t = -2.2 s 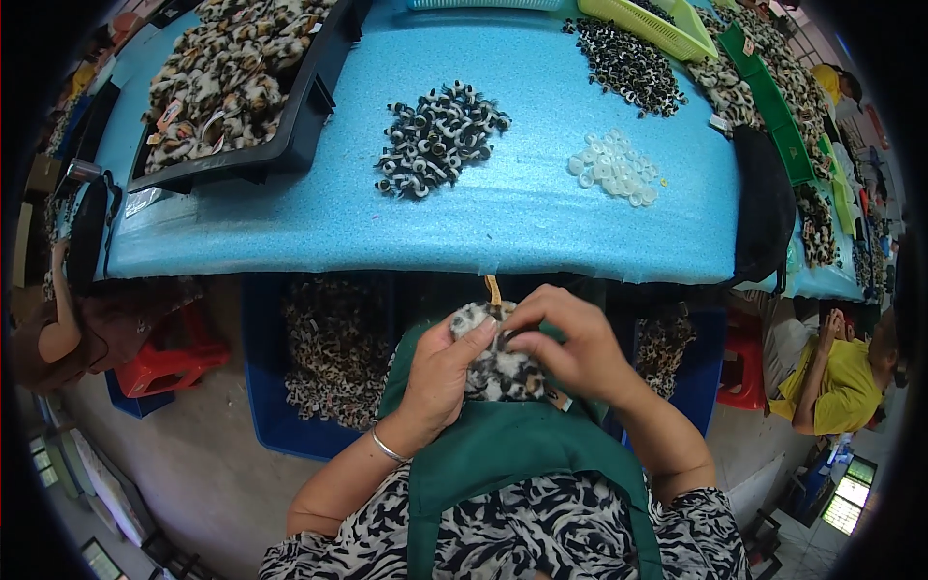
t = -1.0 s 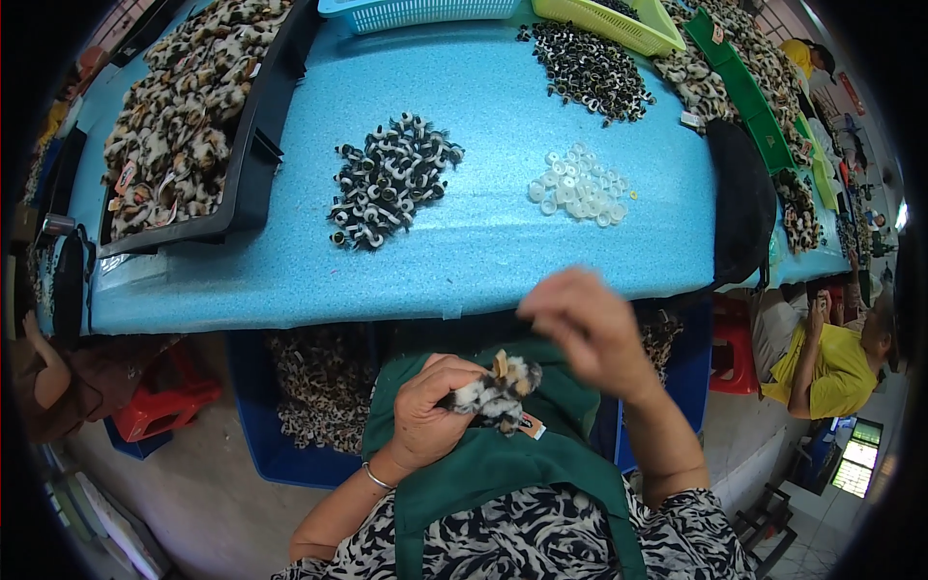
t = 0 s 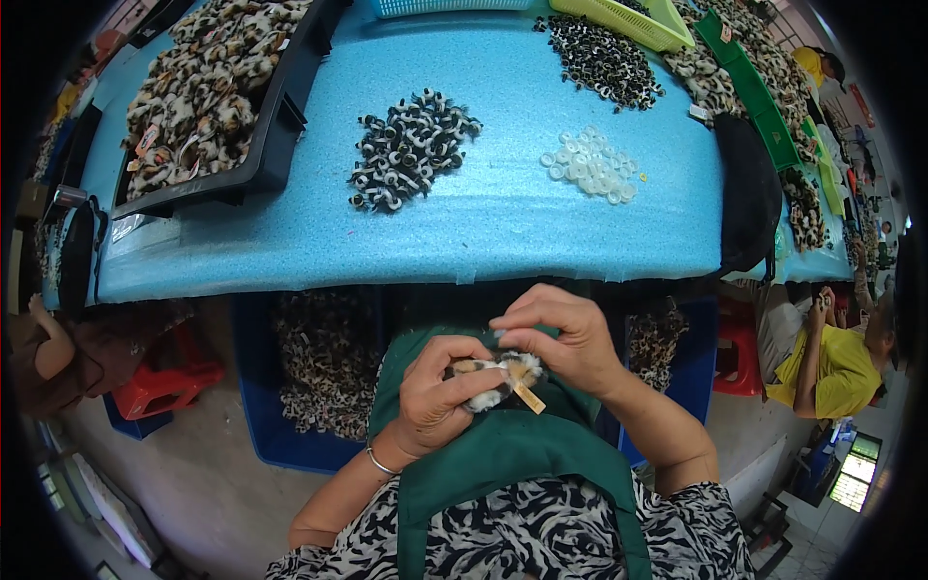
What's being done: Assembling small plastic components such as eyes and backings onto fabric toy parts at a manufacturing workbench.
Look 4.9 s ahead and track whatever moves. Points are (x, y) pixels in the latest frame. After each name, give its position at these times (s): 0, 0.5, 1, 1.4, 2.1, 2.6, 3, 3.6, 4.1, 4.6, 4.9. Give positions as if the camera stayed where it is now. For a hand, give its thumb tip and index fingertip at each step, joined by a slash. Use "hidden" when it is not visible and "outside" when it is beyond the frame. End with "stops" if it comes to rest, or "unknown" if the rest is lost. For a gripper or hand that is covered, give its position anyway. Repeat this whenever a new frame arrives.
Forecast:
spotted plush toy skin: (500, 380) (503, 395) (512, 400) (510, 367) (498, 354) (496, 365) (485, 377) (476, 382) (462, 344) (470, 340) (470, 366)
clear plastic washer: (499, 332) (496, 374) hidden hidden hidden hidden hidden hidden hidden hidden hidden
black and white toy eye: hidden hidden hidden hidden hidden hidden hidden hidden (488, 128) (496, 282) (487, 343)
left hand: (486, 385)/(501, 372) (496, 394)/(503, 383) (505, 399)/(498, 392) (491, 370)/(494, 353) (478, 362)/(488, 347) (486, 368)/(486, 351) (480, 372)/(467, 358) (480, 398)/(490, 363) (458, 344)/(465, 322) (440, 325)/(459, 306) (456, 344)/(472, 321)
right hand: (506, 341)/(501, 327) (517, 414)/(502, 371) (517, 403)/(511, 384) (507, 368)/(515, 345) (495, 354)/(504, 338) (518, 350)/(515, 349) (518, 359)/(524, 327) (482, 353)/(481, 350) (490, 138)/(497, 124) (504, 289)/(495, 265) (500, 350)/(488, 335)

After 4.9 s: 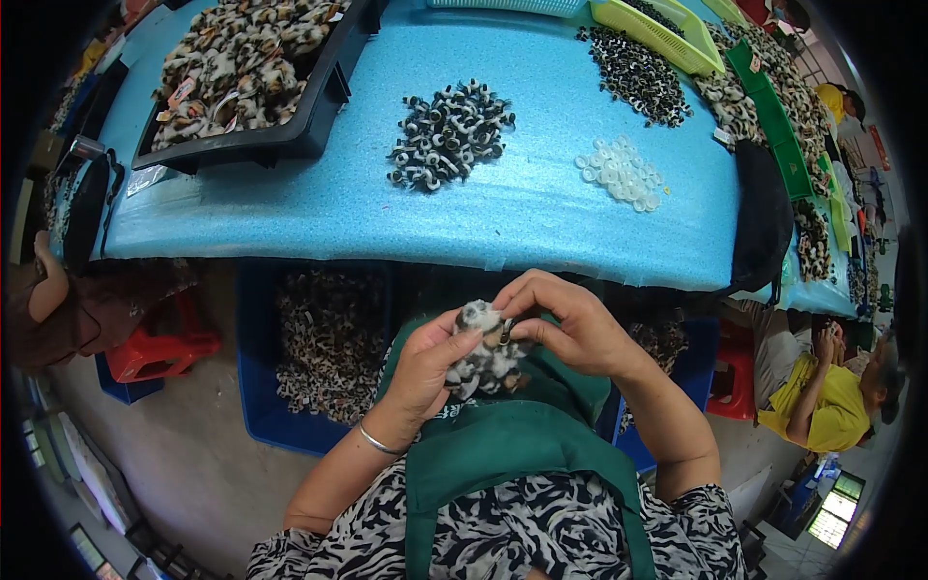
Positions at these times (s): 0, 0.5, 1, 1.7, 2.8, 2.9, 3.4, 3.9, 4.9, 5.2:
spotted plush toy skin: (486, 352) (493, 354) (529, 372) (514, 349) (512, 353) (512, 356) (512, 359) (518, 347) (505, 337) (495, 344)
left hand: (474, 330)/(491, 309) (484, 346)/(484, 333) (500, 367)/(520, 356) (506, 352)/(506, 332) (489, 349)/(499, 346) (486, 352)/(501, 345) (477, 358)/(489, 349) (498, 350)/(504, 340) (496, 336)/(492, 327) (485, 343)/(483, 333)
right hand: (518, 339)/(508, 323) (503, 366)/(502, 345) (543, 365)/(535, 349) (551, 351)/(544, 337) (515, 329)/(511, 318) (518, 335)/(513, 324) (506, 378)/(510, 331) (523, 350)/(512, 323) (499, 331)/(500, 319) (488, 337)/(492, 323)

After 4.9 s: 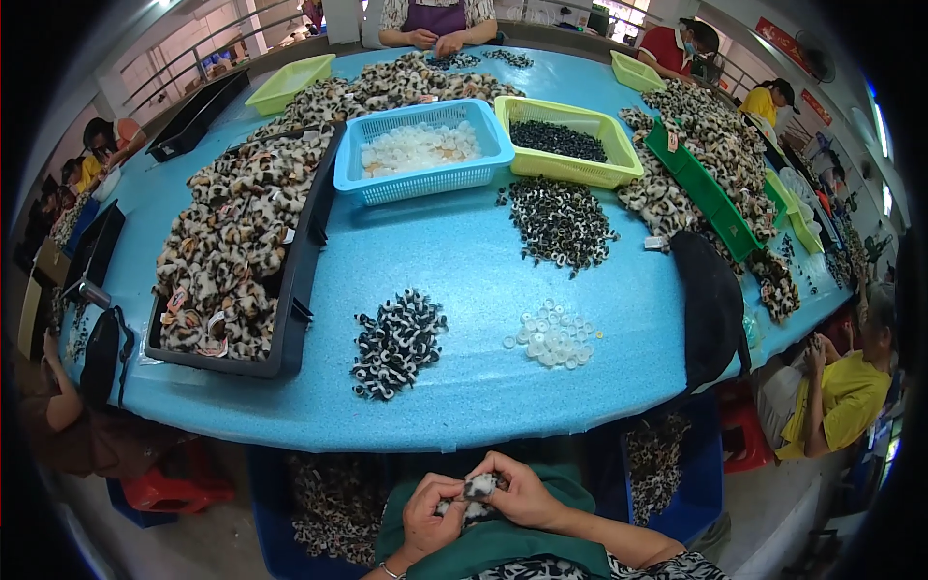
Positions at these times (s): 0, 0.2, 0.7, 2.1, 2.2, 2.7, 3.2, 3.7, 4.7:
spotted plush toy skin: (476, 494) (471, 500) (476, 518) (469, 512) (470, 510) (461, 487) (461, 482) (468, 496) (491, 525)
left hand: (468, 495)/(462, 489) (461, 500)/(457, 494) (458, 523)/(460, 528) (465, 520)/(462, 495) (465, 517)/(461, 494) (448, 488)/(447, 469) (445, 478)/(445, 464) (459, 487)/(469, 473) (482, 531)/(481, 517)
right hand: (470, 491)/(470, 481) (464, 495)/(466, 483) (507, 506)/(494, 494) (471, 428)/(470, 414) (470, 397)/(471, 382) (473, 341)/(467, 333) (480, 330)/(468, 320) (487, 511)/(481, 500) (505, 518)/(502, 504)

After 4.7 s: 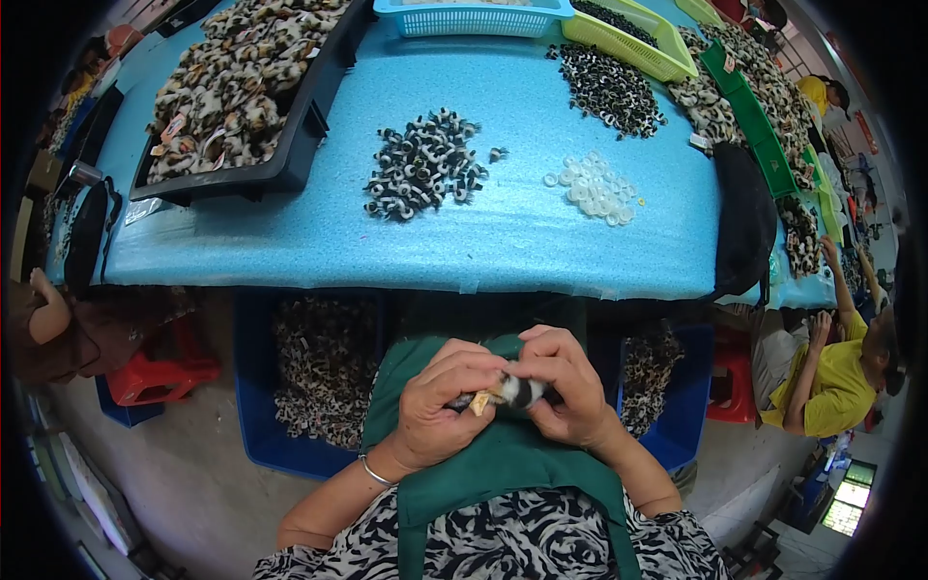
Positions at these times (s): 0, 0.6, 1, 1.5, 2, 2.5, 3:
spotted plush toy skin: (508, 391) (513, 391) (518, 394) (514, 399) (518, 379) (523, 379) (515, 392)
clear plastic washer: hidden hidden hidden hidden hidden (628, 223) (516, 357)
left hand: (494, 400)/(500, 378) (506, 395)/(515, 377) (512, 401)/(514, 386) (505, 405)/(515, 385) (504, 368)/(504, 355) (511, 374)/(519, 365) (514, 390)/(516, 383)
right hand: (522, 386)/(528, 363) (525, 393)/(531, 384) (531, 392)/(530, 386) (534, 391)/(535, 385) (546, 377)/(540, 362) (630, 231)/(634, 216) (526, 360)/(521, 353)

